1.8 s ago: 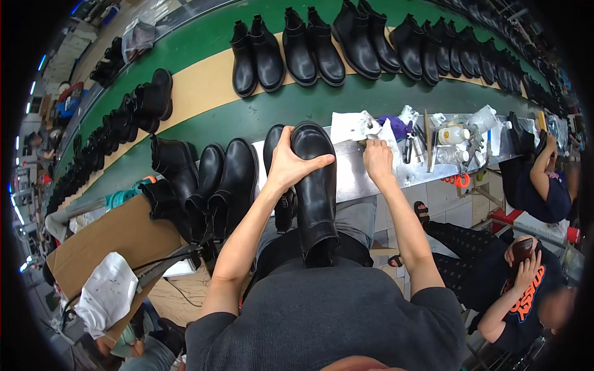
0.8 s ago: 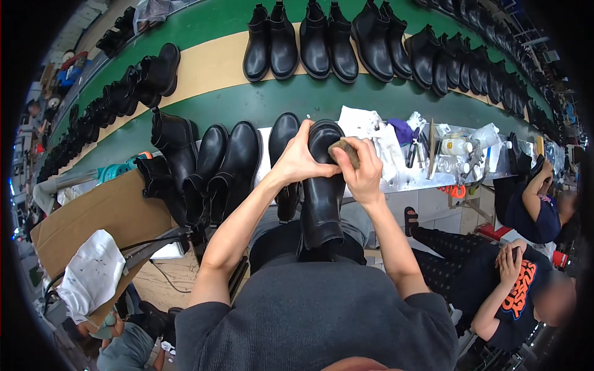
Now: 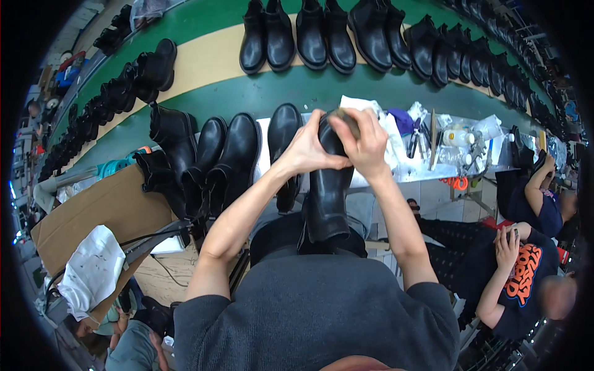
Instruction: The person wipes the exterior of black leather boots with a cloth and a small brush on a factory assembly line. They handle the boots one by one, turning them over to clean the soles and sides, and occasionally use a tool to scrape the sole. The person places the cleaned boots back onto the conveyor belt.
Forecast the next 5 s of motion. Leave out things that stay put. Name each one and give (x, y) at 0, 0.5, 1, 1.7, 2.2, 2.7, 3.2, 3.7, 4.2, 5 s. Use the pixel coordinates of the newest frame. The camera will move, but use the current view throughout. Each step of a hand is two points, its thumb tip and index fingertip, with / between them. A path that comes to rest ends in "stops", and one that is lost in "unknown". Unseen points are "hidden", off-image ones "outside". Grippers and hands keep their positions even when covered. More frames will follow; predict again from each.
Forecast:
black leather ankle boot: (329, 184) (319, 177) (299, 178) (369, 150) (367, 154) (320, 154) (348, 158) (343, 170) (350, 156) (339, 196)
black leather ankle boot: (285, 150) (285, 150) (285, 150) (276, 156) (276, 163) (283, 148) (304, 115) stops
small wooden brush: (344, 123) (368, 122) hidden hidden hidden (363, 143) stops
purple cloth: (401, 122) (401, 122) (401, 122) (401, 122) (401, 122) (401, 122) (401, 122) (389, 131) (303, 189) (311, 155)
left hand: (348, 165)/(330, 120) (345, 148)/(323, 115) (295, 76)/(287, 83) (289, 146)/(279, 125) (277, 161)/(287, 134) (282, 143)/(268, 123) (341, 108)/(307, 91) (278, 106)/(321, 97) (289, 123)/(321, 123) (281, 116)/(319, 114)
right hand: (334, 123)/(345, 110) (360, 120)/(368, 109) (359, 127)/(364, 120) (357, 129)/(338, 115) (368, 133)/(329, 120) (331, 139)/(337, 136) (379, 138)/(377, 130) (384, 135)/(385, 120) (310, 139)/(323, 138) (311, 143)/(318, 136)

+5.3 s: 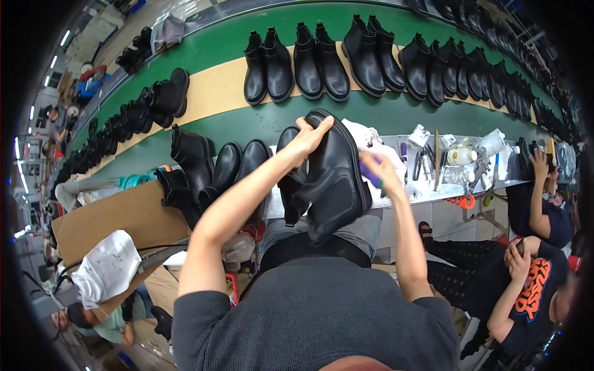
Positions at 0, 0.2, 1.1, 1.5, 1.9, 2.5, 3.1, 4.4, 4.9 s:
black leather ankle boot: (332, 178) (328, 165) (328, 165) (328, 165) (328, 165) (366, 168) (323, 163) (328, 164) (349, 174)
black leather ankle boot: (291, 176) (293, 177) (292, 195) (303, 203) (267, 164) (274, 162) (296, 162) (297, 163) (286, 175)
purple cloth: (371, 170) (350, 184) (281, 211) (312, 144) (389, 156) (392, 164) stops
left hand: (329, 120)/(305, 123) (309, 151)/(295, 126) (263, 198)/(283, 164) (284, 200)/(301, 169) (282, 130)/(250, 101) (241, 135)/(264, 118) (313, 142)/(293, 122) (312, 143)/(280, 118) (301, 144)/(296, 124)
right hand: (357, 155)/(354, 156) (343, 177)/(349, 177) (269, 202)/(278, 194) (304, 132)/(315, 136) (375, 156)/(393, 140) (377, 191)/(369, 174) (342, 169)/(336, 152) (311, 146)/(344, 121) (336, 146)/(343, 121)

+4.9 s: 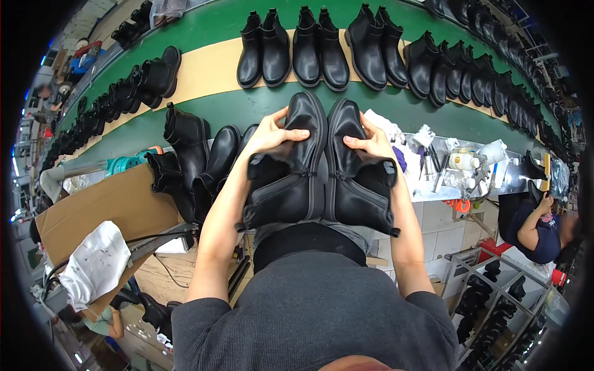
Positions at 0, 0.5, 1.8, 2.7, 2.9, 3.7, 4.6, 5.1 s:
black leather ankle boot: (355, 169) (376, 175) (247, 96) (196, 61) stops
black leather ankle boot: (290, 165) (293, 176) (198, 113) (178, 68) stops
small wooden brush: hidden hidden (368, 159) (371, 164) (371, 164) (367, 160) (321, 167) (316, 148)
black leather ankle boot: (276, 50) (276, 50) (276, 50) (271, 56) (268, 56) (287, 164) (286, 169) (286, 169)
black leather ankle boot: (250, 53) (250, 53) (250, 53) (255, 51) (247, 62) (324, 162) (324, 158) (325, 165)
left hand: (308, 134)/(302, 111) (306, 132)/(329, 142) (193, 116)/(189, 117) (263, 27)/(255, 25) (250, 38)/(249, 36) (319, 211)/(323, 183) (319, 173)/(321, 169) (321, 173)/(320, 168)
right hand: (344, 138)/(352, 112) (372, 145)/(347, 144) (357, 167)/(363, 155) (340, 195)/(347, 168) (338, 197)/(346, 169) (363, 176)/(371, 160) (326, 160)/(323, 151) (322, 144)/(320, 136)

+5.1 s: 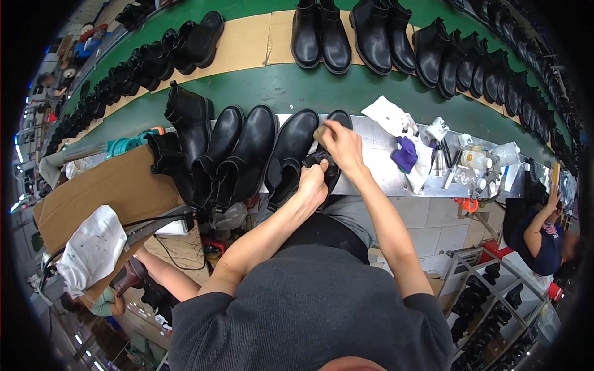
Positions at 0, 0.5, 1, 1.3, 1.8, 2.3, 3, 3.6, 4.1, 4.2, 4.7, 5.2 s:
small wooden brush: (323, 134) (373, 153) (384, 145) stops
black leather ankle boot: (290, 156) (290, 156) (290, 156) (290, 156) (305, 159) (305, 157) (306, 143) (305, 151) (304, 152) (304, 151) (311, 148) (347, 154)
black leather ankle boot: (331, 153) (355, 165) (332, 174) (334, 172) (332, 168) (335, 162) (353, 150) (351, 162) (342, 161) (342, 160) (342, 154) (342, 154)
left hand: (327, 161)/(326, 155) (259, 190)/(287, 159) outside outside (305, 180)/(297, 159) (317, 150)/(293, 146) (318, 145)/(306, 126) (313, 137)/(309, 146) (297, 176)/(291, 157) (300, 184)/(293, 151) (285, 159)/(289, 152) (315, 172)/(312, 143)
right hand: (329, 131)/(328, 122) (376, 158)/(382, 148) (325, 177)/(348, 158) (355, 170)/(356, 155) (347, 175)/(348, 166) (335, 159)/(351, 140) (353, 149)/(360, 129) (359, 141)/(350, 148) (367, 171)/(364, 164) (353, 186)/(363, 161) (369, 166)/(360, 161) (371, 169)/(360, 161)

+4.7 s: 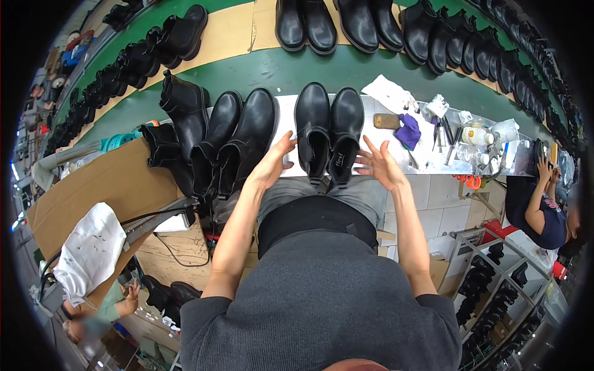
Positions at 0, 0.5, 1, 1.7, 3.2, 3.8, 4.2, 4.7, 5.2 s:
black leather ankle boot: (313, 128) (350, 131) (304, 82) (292, 125) (309, 122) (312, 135) (303, 136) (307, 143) (318, 133)
black leather ankle boot: (344, 133) (344, 133) (328, 119) (375, 129) (341, 125) (340, 139) (368, 144) (390, 151) (385, 149)
left hand: (287, 139)/(289, 134) (322, 149)/(316, 120) (290, 119)/(310, 117) (317, 132)/(328, 118) (286, 124)/(305, 130) (328, 119)/(294, 83) (316, 114)/(295, 83) (324, 118)/(327, 96) (315, 91)/(310, 68)
right hand: (374, 143)/(363, 139) (374, 147)/(362, 139) (388, 126)/(368, 116) (383, 128)/(366, 114) (366, 132)/(354, 122) (325, 129)/(356, 100) (364, 127)/(367, 110) (397, 123)/(381, 109) (395, 125)/(378, 113)

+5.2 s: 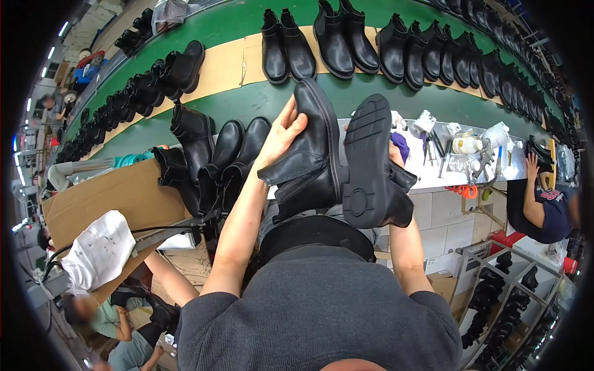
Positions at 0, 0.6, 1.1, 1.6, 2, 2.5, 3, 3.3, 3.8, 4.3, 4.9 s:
black leather ankle boot: (308, 153) (300, 154) (296, 158) (271, 121) (191, 36) (197, 64) stops
black leather ankle boot: (373, 165) (372, 164) (336, 149) (295, 115) (216, 43) (214, 54) stops
black leather ankle boot: (298, 46) (298, 46) (298, 46) (298, 46) (298, 46) (298, 46) (273, 80) (308, 141) (309, 161) stops
black leather ankle boot: (274, 49) (274, 49) (274, 49) (274, 49) (274, 49) (274, 49) (287, 49) (336, 138) (343, 157) stops
left hand: (302, 116)/(299, 96) (311, 127)/(294, 104) (321, 185)/(314, 177) (258, 122)/(257, 120) (193, 47)/(193, 44) (247, 101)/(244, 83) (286, 157)/(288, 157) (266, 142)/(273, 138) (154, 91)/(149, 87) (150, 92)/(149, 92) (127, 90)/(130, 97)
right hand: (378, 141)/(362, 132) (364, 139)/(361, 135) (349, 156)/(342, 161) (347, 146)/(343, 140) (340, 170)/(346, 151) (262, 41)/(263, 14) (290, 69)/(291, 61) (348, 148)/(336, 144) (370, 151)/(362, 148) (372, 146)/(365, 142) (392, 162)/(387, 152)

